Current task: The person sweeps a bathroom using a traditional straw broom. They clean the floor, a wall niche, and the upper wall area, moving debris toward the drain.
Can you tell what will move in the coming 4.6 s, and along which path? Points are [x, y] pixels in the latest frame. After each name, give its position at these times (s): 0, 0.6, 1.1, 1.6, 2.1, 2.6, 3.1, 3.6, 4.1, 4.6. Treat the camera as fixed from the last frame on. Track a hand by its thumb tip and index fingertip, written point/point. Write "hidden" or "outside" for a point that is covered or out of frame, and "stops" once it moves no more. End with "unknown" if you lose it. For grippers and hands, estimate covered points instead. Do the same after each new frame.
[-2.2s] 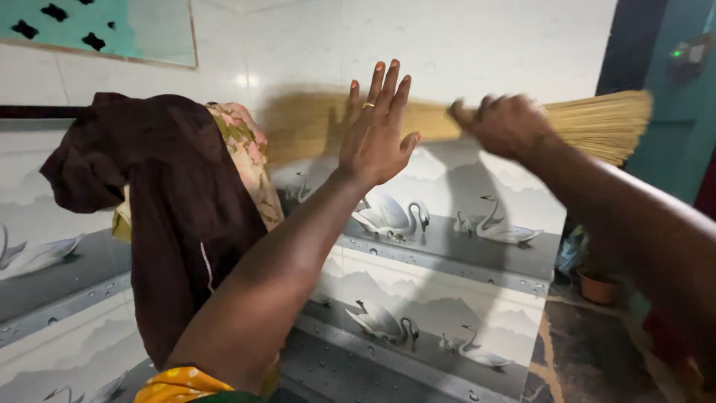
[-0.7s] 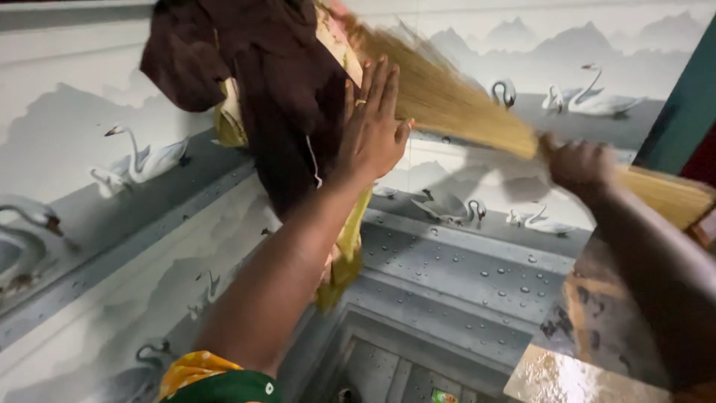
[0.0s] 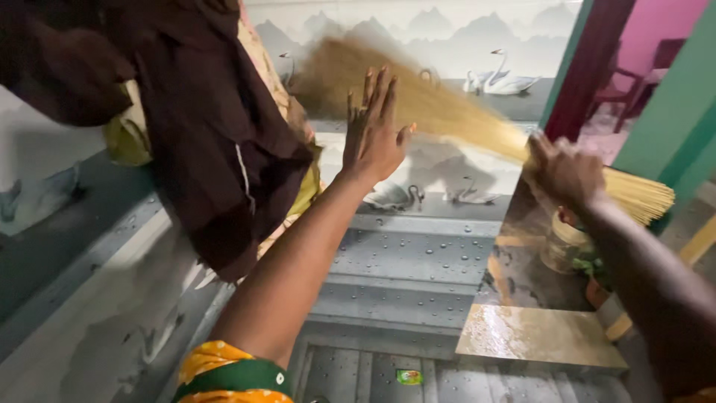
straw broom: [492, 133] [474, 230] [496, 183] [502, 291] [499, 211] [520, 402] [456, 364] [388, 341] [416, 360] [478, 370]
left hand: [410, 128]/[391, 75] [428, 160]/[411, 110] [475, 176]/[460, 127] [471, 236]/[456, 195] [465, 260]/[452, 219] [422, 326]/[406, 289] [392, 348]/[381, 312] [382, 356]/[368, 323] [384, 370]/[371, 336] [416, 367]/[403, 331]
right hand: [544, 153]/[538, 132] [502, 263]/[500, 251] [537, 216]/[544, 186] [531, 312]/[530, 308] [532, 255]/[541, 236] outside [480, 384]/[484, 381] [416, 365]/[420, 357] [453, 376]/[457, 373] [508, 385]/[504, 376]

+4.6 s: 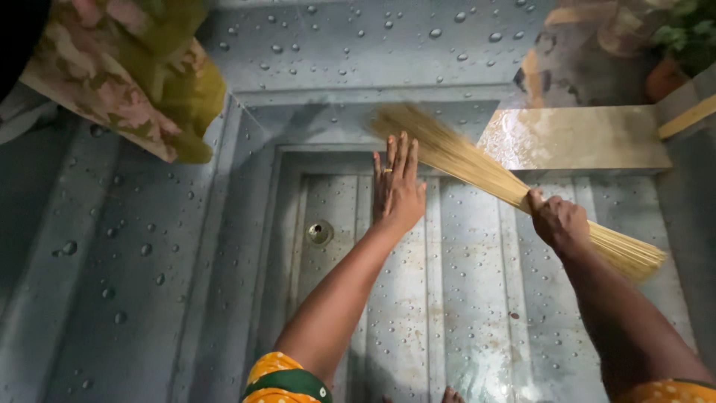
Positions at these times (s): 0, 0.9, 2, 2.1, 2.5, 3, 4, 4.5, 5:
straw broom: [506, 186] [585, 157] hidden hidden hidden hidden hidden hidden hidden
left hand: [424, 186]/[412, 139] [554, 135]/[569, 47] unknown
right hand: [540, 206]/[538, 195] [647, 151]/[644, 132] unknown

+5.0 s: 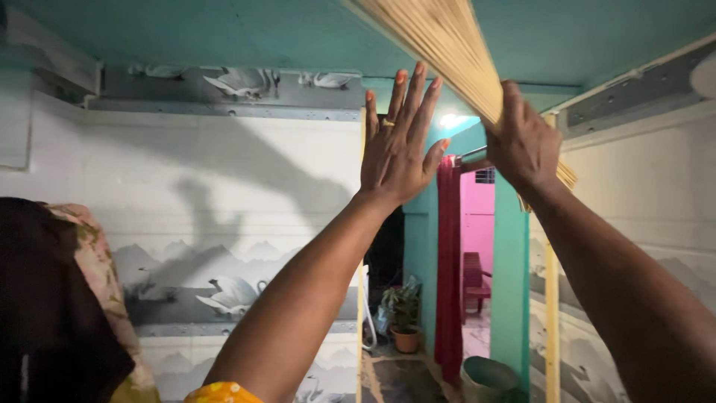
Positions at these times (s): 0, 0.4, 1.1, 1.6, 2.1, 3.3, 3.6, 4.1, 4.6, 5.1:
straw broom: [475, 84] [487, 168] [707, 98] [596, 16] [669, 71] outside outside outside outside outside
left hand: [443, 139]/[433, 82] [460, 152]/[446, 97] [505, 141]/[470, 86] [558, 119]/[513, 62] [594, 124]/[546, 74] [679, 105]/[624, 50] outside/[649, 52] outside/[660, 65] [688, 136]/[637, 81] [704, 113]/[638, 64]
right hand: [486, 123]/[502, 88] [535, 182]/[518, 155] [715, 117]/[697, 87] [667, 31]/outside outside outside outside outside outside outside

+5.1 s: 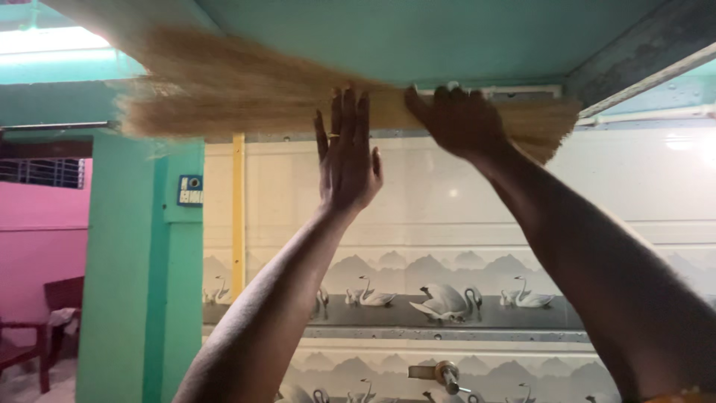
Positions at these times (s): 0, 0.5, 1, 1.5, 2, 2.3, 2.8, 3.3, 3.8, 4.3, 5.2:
straw broom: [386, 111] [465, 119] [519, 125] [517, 122] [510, 225] [500, 245] [294, 350] [300, 262] [334, 222] [270, 209] [152, 177]
left hand: [373, 148]/[358, 90] [386, 158]/[373, 100] [439, 182]/[434, 125] [445, 195]/[443, 140] [415, 247]/[411, 202] [378, 268]/[377, 224] [264, 287]/[261, 240] [219, 280]/[209, 229] [211, 268]/[202, 216] [186, 262]/[175, 208] [21, 271]/outside
right hand: [434, 108]/[415, 86] [496, 115]/[485, 101] [558, 136]/[553, 120] [535, 161]/[547, 126] [518, 277]/[535, 260] [492, 287]/[513, 273] [329, 347]/[307, 329] [324, 293]/[318, 264] [328, 245]/[342, 223] [305, 236]/[291, 202] [179, 202]/[174, 171]

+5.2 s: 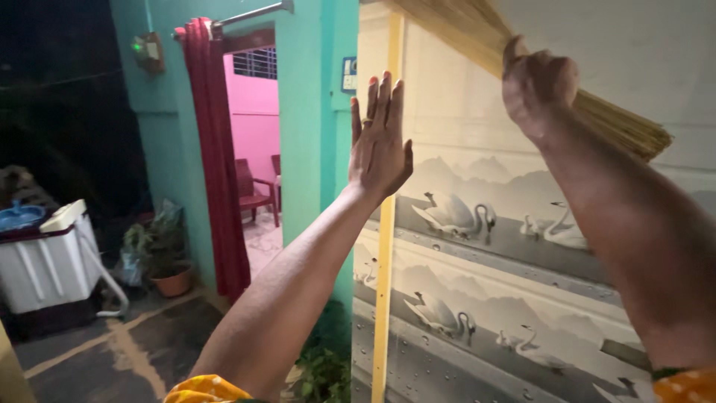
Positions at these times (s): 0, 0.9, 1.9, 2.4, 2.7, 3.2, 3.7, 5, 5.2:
straw broom: [498, 54] [503, 252] [445, 295] [430, 241] [480, 277] [494, 398] [564, 376] [562, 402] [658, 341]
left hand: [406, 143]/[395, 81] [393, 178]/[387, 132] [369, 225]/[363, 185] [372, 252]/[365, 214] [393, 281]/[389, 241] [406, 334]/[405, 291] [444, 364]/[441, 317] outside/[449, 351] outside/[454, 352]
right hand: [523, 82]/[522, 43] [531, 232]/[515, 226] [460, 296]/[462, 293] [464, 269]/[466, 256] [516, 317]/[512, 292] outside/[521, 391] outside/[604, 400] outside [644, 380]/[681, 353]

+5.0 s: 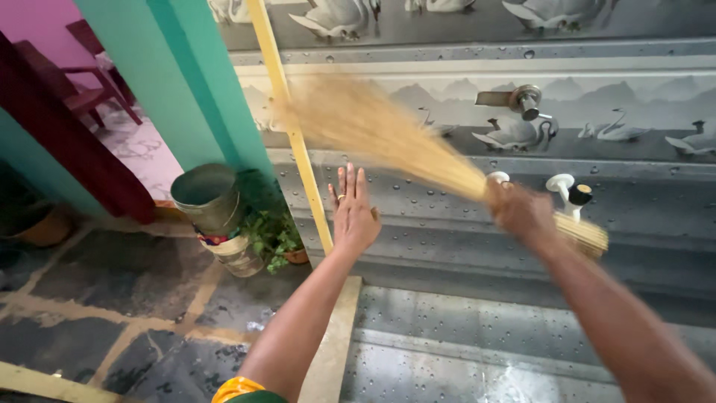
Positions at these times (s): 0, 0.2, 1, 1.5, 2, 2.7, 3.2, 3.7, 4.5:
straw broom: [456, 174] [528, 90] [473, 119] [497, 310] [482, 132] [487, 141] [562, 104] outside outside
left hand: [373, 210]/[356, 169] [376, 212]/[360, 168] [373, 206]/[355, 168] [372, 247]/[356, 208] [399, 223]/[385, 183] [394, 207]/[377, 163] [467, 116]/[460, 51] [538, 66]/outside outside
right hand: [498, 202]/[495, 174] [515, 129]/[545, 94] [480, 150]/[494, 125] [505, 314]/[501, 305] [492, 176]/[505, 154] [505, 188]/[522, 171] [588, 158]/[599, 136] outside outside

